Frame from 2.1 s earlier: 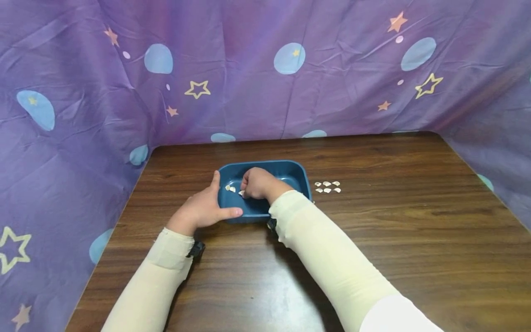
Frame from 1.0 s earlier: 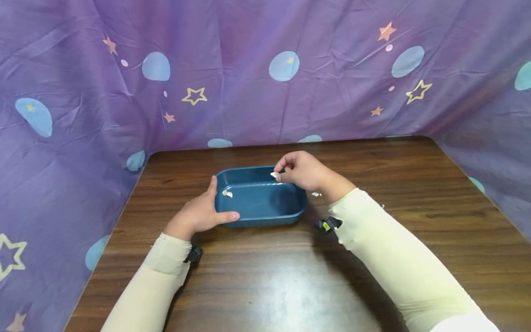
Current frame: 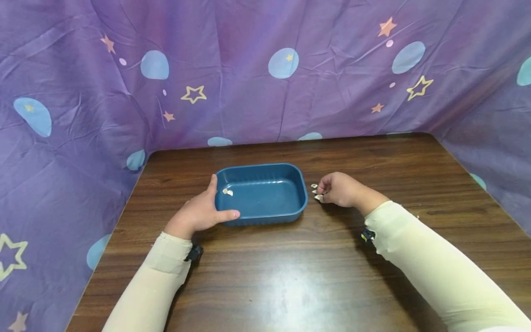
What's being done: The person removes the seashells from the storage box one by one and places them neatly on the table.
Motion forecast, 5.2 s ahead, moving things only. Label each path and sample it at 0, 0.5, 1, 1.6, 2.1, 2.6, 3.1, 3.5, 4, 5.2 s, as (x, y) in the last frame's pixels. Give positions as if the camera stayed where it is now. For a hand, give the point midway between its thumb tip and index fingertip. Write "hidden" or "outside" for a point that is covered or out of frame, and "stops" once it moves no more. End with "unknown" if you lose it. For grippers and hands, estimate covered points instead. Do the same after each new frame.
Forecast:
right hand: (327, 198) (326, 198) (326, 196) (289, 181) (259, 183) (245, 187) (237, 190) (238, 192) (238, 195) (238, 197)

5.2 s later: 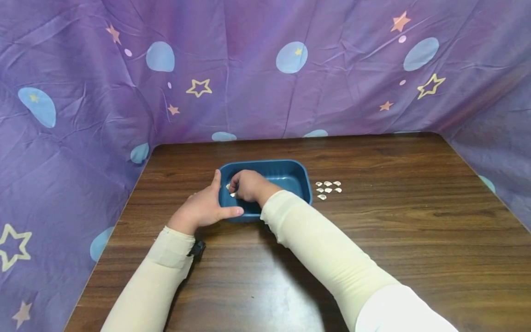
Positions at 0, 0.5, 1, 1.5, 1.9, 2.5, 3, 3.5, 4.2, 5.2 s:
small white seashell: (232, 195) (234, 196) (234, 194) (232, 187) (244, 178) (311, 176) (331, 191) (331, 197) stops
right hand: (242, 194) (243, 195) (244, 195) (241, 188) (254, 179) (319, 177) (339, 193) (338, 198) (334, 190) (257, 181)

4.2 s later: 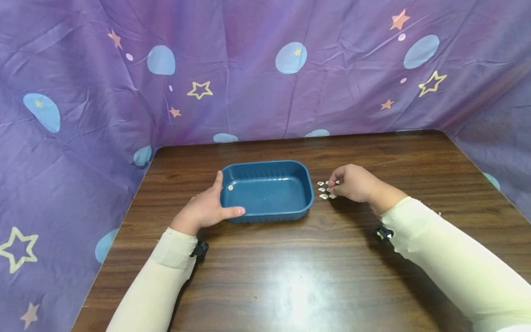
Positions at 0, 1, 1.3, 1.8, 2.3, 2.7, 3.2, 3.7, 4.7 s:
right hand: (335, 190) (258, 182) (248, 183) (241, 187) (238, 187) (240, 191) (244, 193) stops

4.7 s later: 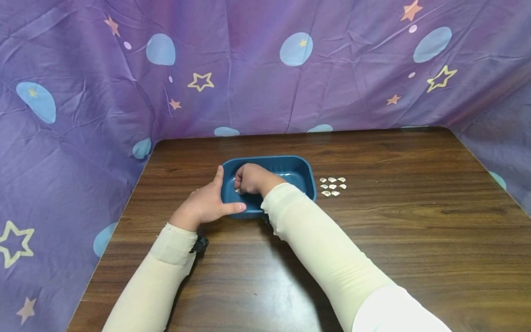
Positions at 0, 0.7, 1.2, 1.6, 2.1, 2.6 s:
small white seashell: (238, 191) (235, 186) (254, 173) (300, 170) (343, 185) (346, 193)
right hand: (247, 190) (246, 186) (264, 175) (308, 172) (349, 185) (353, 194)

